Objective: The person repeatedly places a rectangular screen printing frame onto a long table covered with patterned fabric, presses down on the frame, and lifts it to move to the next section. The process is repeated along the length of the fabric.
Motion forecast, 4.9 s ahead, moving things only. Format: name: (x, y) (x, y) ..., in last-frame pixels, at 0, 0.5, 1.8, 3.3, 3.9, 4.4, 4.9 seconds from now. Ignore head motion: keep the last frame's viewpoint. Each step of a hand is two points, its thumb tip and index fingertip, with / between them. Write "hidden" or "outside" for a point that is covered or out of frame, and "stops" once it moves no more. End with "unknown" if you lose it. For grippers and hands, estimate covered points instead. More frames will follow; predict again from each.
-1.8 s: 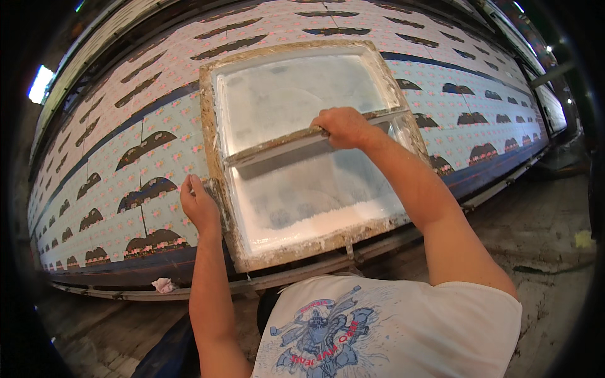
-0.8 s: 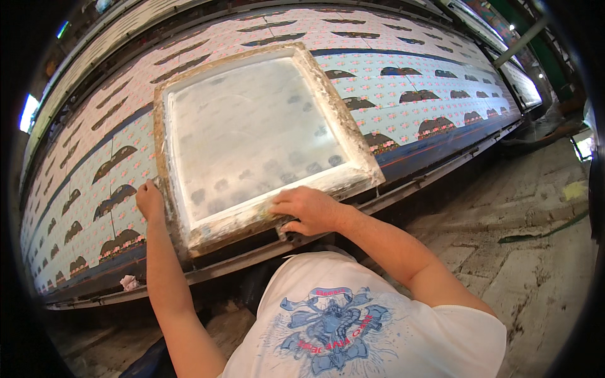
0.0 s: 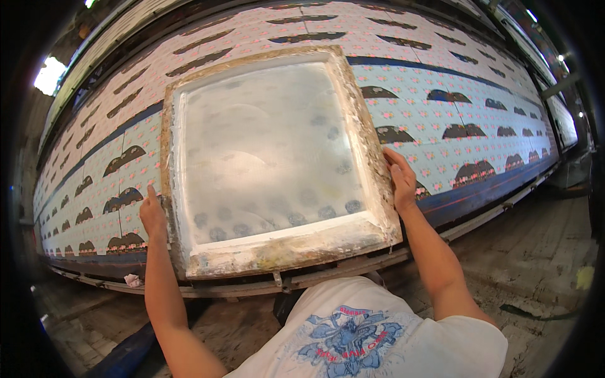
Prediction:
rectangular wooden screen printing frame: (269, 159) (275, 158) (477, 124) (464, 124) (465, 132) (458, 133) (456, 135)
long wooden squeegee: (286, 244) (289, 243) (485, 179) (477, 187) (476, 190) (474, 181) (471, 194)
left hand: (149, 186)/(159, 209) (147, 189)/(156, 208) (362, 105)/(381, 131) (387, 133)/(387, 141) (392, 137)/(385, 152) (405, 135)/(392, 151) (406, 139)/(387, 143)
right hand: (393, 164)/(386, 149) (418, 160)/(399, 150) (517, 130)/(504, 125) (513, 142)/(506, 135) (493, 202)/(494, 193) (484, 184)/(477, 179) (484, 197)/(476, 191)

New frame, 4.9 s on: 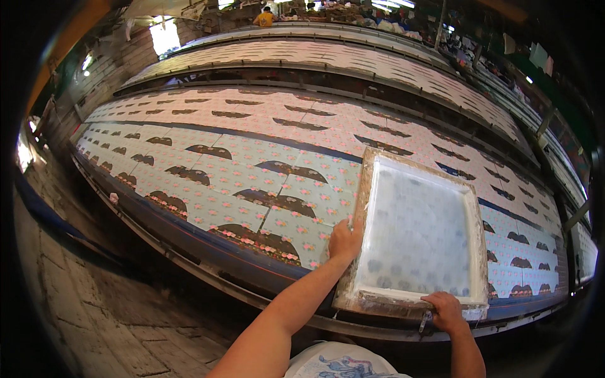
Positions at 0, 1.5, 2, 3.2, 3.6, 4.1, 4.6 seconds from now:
rectangular wooden screen printing frame: (419, 234) (410, 243) (409, 246) (421, 251) (427, 251) (428, 245) (426, 243)
long wooden squeegee: (418, 302) (418, 182) (420, 186) (414, 302) (421, 303) (417, 303) (416, 303)
left hand: (358, 220)/(345, 221) (330, 227)/(314, 224) (331, 225)/(318, 222) (344, 217)/(338, 223) (339, 216)/(332, 230) (329, 216)/(315, 237) (326, 216)/(318, 239)
right hand: (434, 311)/(425, 300) (424, 188)/(417, 181) (427, 190)/(422, 186) (412, 317)/(416, 301) (421, 320)/(423, 308) (472, 287)/(477, 270) (477, 275)/(477, 267)

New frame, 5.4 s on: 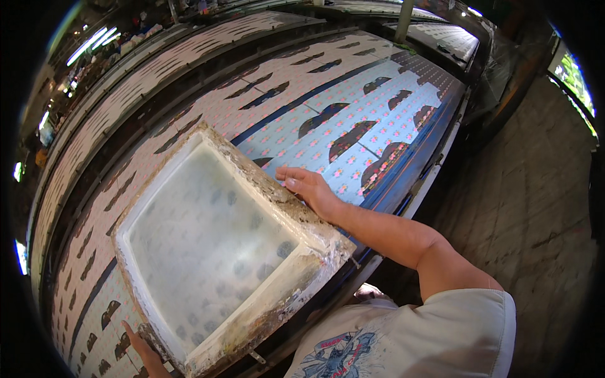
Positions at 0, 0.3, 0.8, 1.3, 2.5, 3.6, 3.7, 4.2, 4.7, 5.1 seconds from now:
rectangular wooden screen printing frame: (213, 250) (254, 203) (347, 128) (368, 115) (349, 138) (370, 130) (370, 129) (367, 127) (359, 133) (357, 134)
long wooden squeegee: (253, 307) (292, 257) (383, 170) (403, 154) (383, 187) (408, 156) (408, 155) (363, 125) (319, 96) (316, 93)
left hand: (123, 321)/(125, 328) (125, 288)/(152, 286) (223, 203)/(240, 210) (277, 180)/(283, 189) (305, 164)/(293, 187) (322, 156)/(314, 166) (322, 157)/(312, 168) (319, 164)/(312, 173) (314, 175)/(302, 187) (317, 178)/(306, 189)
right hand: (284, 181)/(276, 173) (334, 125)/(322, 124) (397, 97)/(388, 96) (413, 94)/(405, 93) (422, 118)/(417, 111) (425, 149)/(413, 150) (424, 149)/(412, 149) (375, 122)/(363, 121) (329, 94)/(316, 95) (325, 88)/(315, 89)

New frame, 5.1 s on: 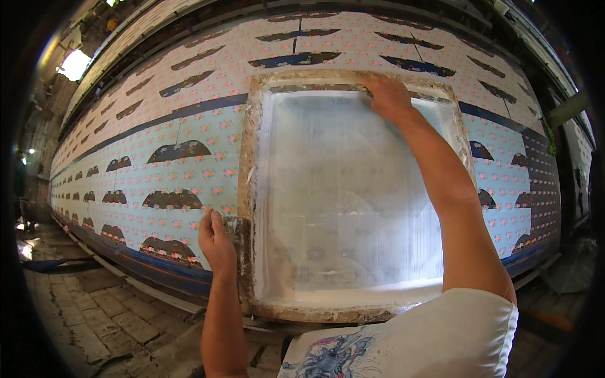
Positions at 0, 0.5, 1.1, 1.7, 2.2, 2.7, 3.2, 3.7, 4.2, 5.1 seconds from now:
rectangular wooden screen printing frame: (352, 191) (354, 197) (354, 208) (363, 220) (382, 206) (382, 201) (390, 198) (404, 209) (397, 197) (379, 190)
long wooden squeegee: (357, 90) (361, 125) (360, 260) (359, 300) (369, 283) (371, 285) (378, 284) (383, 276) (379, 263) (364, 263)
left hand: (215, 214)/(213, 209) (218, 205)/(224, 208) (225, 197)/(236, 212) (225, 189)/(232, 199) (216, 191)/(215, 209) (215, 194)/(226, 218) (206, 197)/(217, 211) (208, 177)/(231, 181) (213, 156)/(241, 157) (240, 171)/(261, 170)
right hand: (376, 92)/(361, 83) (383, 130)/(371, 123) (385, 266)/(371, 256) (360, 317)/(365, 295) (465, 261)/(471, 240) (480, 234)/(474, 218) (498, 241)/(481, 217) (513, 242)/(505, 213) (507, 240)/(496, 216) (505, 244)/(497, 219)

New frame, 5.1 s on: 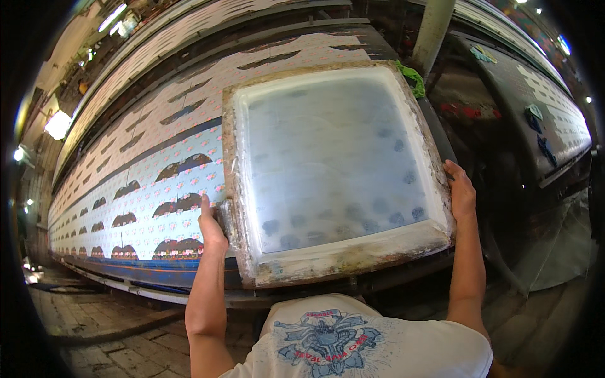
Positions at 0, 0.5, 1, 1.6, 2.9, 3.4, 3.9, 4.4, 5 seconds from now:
long wooden squeegee: (348, 246) (348, 250) (348, 248) (352, 243) (318, 100) (319, 96) (311, 94) (321, 142) (359, 231)
left hand: (204, 195)/(222, 196) (204, 193)/(221, 200) (221, 193)/(232, 204) (234, 183)/(232, 188) (219, 200)/(207, 203) (220, 200)/(207, 202) (221, 199)/(209, 202) (218, 193)/(212, 196) (222, 190)/(224, 193)
right hand: (463, 171)/(447, 162) (461, 170)/(450, 157) (386, 264)/(368, 252) (378, 245)/(361, 236) (324, 100)/(310, 96) (328, 96)/(313, 91) (318, 93)/(307, 90) (331, 144)/(315, 143) (373, 233)/(353, 225)

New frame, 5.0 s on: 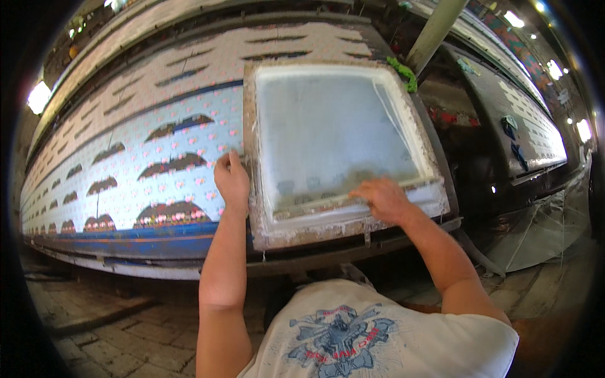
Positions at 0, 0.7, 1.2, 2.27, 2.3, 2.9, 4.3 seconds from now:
rectangular wooden screen printing frame: (338, 146) (353, 142) (350, 135) (386, 134) (393, 129) (465, 141) (469, 144)
long wooden squeegee: (357, 199) (367, 207) (358, 209) (395, 199) (401, 194) (475, 192) (473, 191)
left hand: (233, 152)/(231, 156) (228, 151)/(227, 168) (229, 151)/(220, 172) (232, 135)/(236, 148) (237, 132)/(241, 145) (395, 119)/(387, 131) (367, 117)/(345, 106)
right hand: (369, 202)/(353, 193) (393, 213)/(390, 199) (431, 181)/(429, 165) (483, 163)/(468, 148) (488, 162)/(472, 146) (530, 180)/(524, 165) (510, 179)/(504, 168)

